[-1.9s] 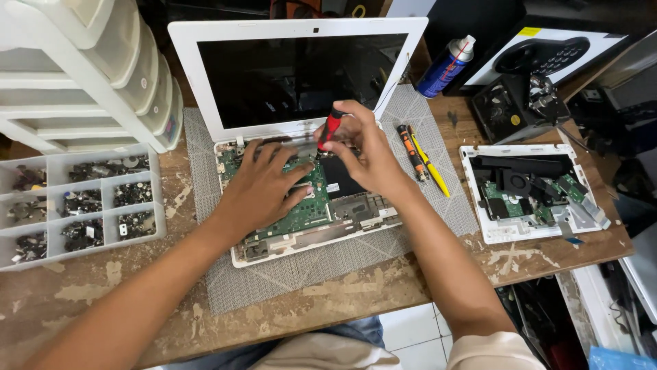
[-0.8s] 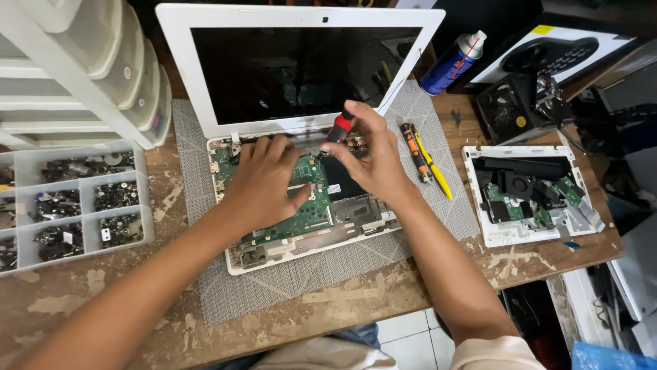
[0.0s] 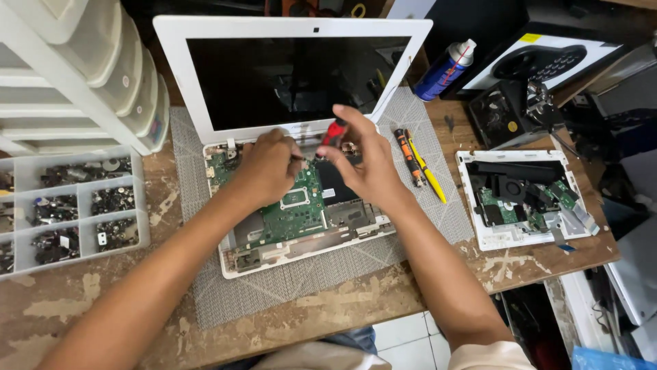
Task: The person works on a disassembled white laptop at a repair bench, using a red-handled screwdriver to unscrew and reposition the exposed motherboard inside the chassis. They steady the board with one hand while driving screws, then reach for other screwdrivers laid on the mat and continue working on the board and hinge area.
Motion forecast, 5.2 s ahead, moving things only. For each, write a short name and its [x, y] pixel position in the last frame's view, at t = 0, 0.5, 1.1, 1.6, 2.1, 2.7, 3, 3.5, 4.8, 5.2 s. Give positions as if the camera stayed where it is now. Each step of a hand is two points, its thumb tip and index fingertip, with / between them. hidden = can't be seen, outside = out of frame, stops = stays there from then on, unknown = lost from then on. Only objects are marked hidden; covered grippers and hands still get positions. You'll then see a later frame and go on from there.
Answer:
right hand: [324, 149]/[337, 105] [326, 147]/[335, 103] [321, 151]/[329, 105] [320, 153]/[329, 104] [321, 153]/[333, 109] [319, 155]/[334, 112] [326, 153]/[339, 105] [325, 147]/[338, 107] [322, 156]/[334, 119] [321, 157]/[334, 118]

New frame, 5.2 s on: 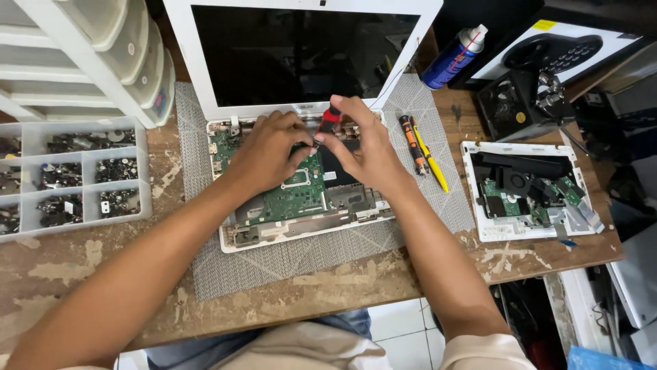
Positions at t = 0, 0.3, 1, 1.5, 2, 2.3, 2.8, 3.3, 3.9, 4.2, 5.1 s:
red and black screwdriver: [328, 122] [333, 114] [343, 110] [346, 108] [353, 104] [374, 94] [384, 91] [465, 89] [487, 96] stops
left hand: [307, 153]/[309, 149] [306, 150]/[306, 146] [312, 147]/[307, 146] [313, 145]/[306, 139] [315, 144]/[309, 142] [320, 138]/[316, 133] [327, 140]/[315, 115] [383, 155]/[386, 140] [412, 173]/[440, 159] [418, 173]/[438, 171] [396, 164]/[416, 164]
right hand: [321, 137]/[335, 96] [327, 128]/[347, 85] [332, 123]/[357, 79] [333, 122]/[357, 78] [338, 114]/[372, 72] [356, 100]/[406, 59] [366, 94]/[419, 56] [445, 96]/[492, 41] [472, 106]/[504, 58] [466, 106]/[499, 59] [468, 98]/[508, 54]

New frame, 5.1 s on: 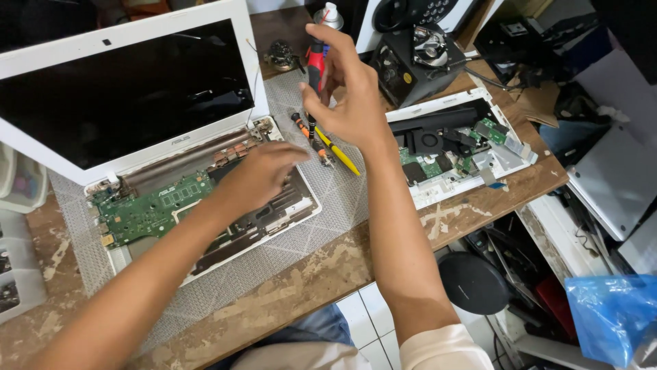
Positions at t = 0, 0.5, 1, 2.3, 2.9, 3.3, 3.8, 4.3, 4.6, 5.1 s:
red and black screwdriver: [315, 78] [238, 111] [223, 146] [218, 147] [150, 179] [82, 174] [86, 201] [58, 223] [32, 230] [59, 225]
left hand: [291, 165]/[310, 159] [163, 199]/[172, 179] [161, 201]/[168, 190] [109, 188]/[116, 184] [90, 270]/[80, 201] [85, 266]/[75, 193] [87, 262]/[75, 189] [91, 259]/[83, 197] [78, 259]/[92, 229] [67, 255]/[86, 244]
right hand: [304, 85]/[307, 32] [234, 120]/[252, 61] [223, 147]/[240, 95] [218, 148]/[234, 98] [151, 176]/[154, 119] [91, 181]/[75, 117] [97, 215]/[76, 165] [70, 236]/[26, 206] [56, 246]/outside [84, 243]/[23, 214]

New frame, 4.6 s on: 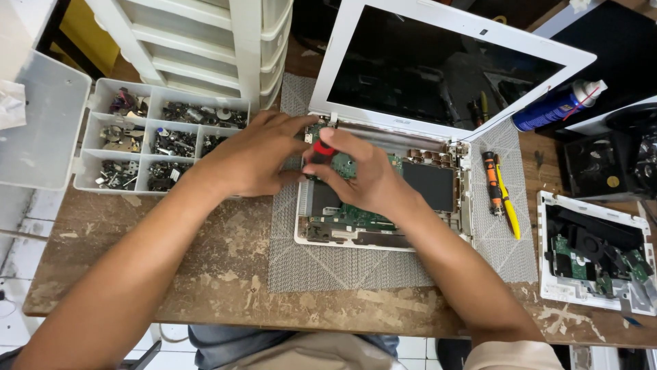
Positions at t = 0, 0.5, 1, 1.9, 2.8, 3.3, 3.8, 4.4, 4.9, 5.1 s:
left hand: [295, 183]/[310, 162] [296, 178]/[309, 175] [298, 176]/[314, 165] [297, 184]/[314, 149] [296, 182]/[320, 131] [297, 182]/[321, 132] [297, 185]/[316, 154] [300, 184]/[317, 163] stops
right hand: [307, 169]/[322, 130] [311, 175]/[324, 136] [304, 171]/[305, 132] [317, 167]/[329, 127] [317, 171]/[323, 135] [318, 169]/[324, 126] [316, 170]/[326, 128] [319, 163]/[333, 126] [322, 164]/[330, 122] [316, 169]/[330, 130]

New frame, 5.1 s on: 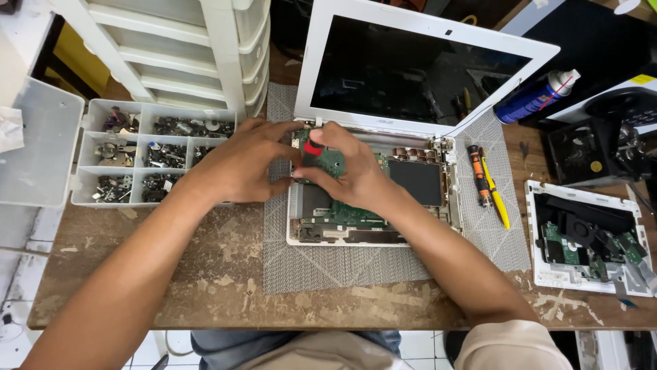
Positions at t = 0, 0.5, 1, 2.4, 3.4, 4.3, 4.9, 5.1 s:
red and black screwdriver: [311, 152] [316, 150] [327, 128] [322, 121] [316, 126] [324, 129] stops
left hand: [290, 186]/[304, 165] [291, 185]/[308, 156] [291, 179]/[307, 143] [290, 167]/[301, 142] [290, 168]/[302, 153] [296, 180]/[304, 150] [297, 180]/[299, 153] [299, 179]/[298, 153]
right hand: [303, 171]/[312, 133] [304, 169]/[319, 129] [314, 149]/[337, 96] [315, 140]/[328, 92] [315, 147]/[323, 100] [314, 146]/[330, 105] [315, 146]/[322, 104] [313, 146]/[324, 103]

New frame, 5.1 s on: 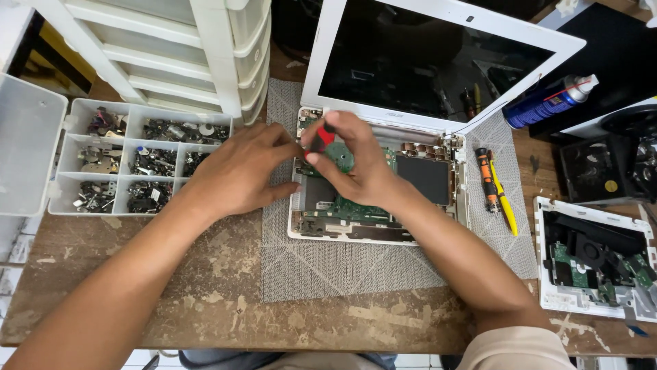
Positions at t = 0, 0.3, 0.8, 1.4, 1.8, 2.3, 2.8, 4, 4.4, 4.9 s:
right hand: [312, 157]/[325, 112] [313, 156]/[316, 111] [312, 158]/[323, 108] [310, 160]/[321, 116] [312, 158]/[329, 110] [316, 159]/[326, 104] [312, 162]/[315, 105] [311, 163]/[317, 110] [310, 164]/[319, 111] [308, 166]/[305, 121]

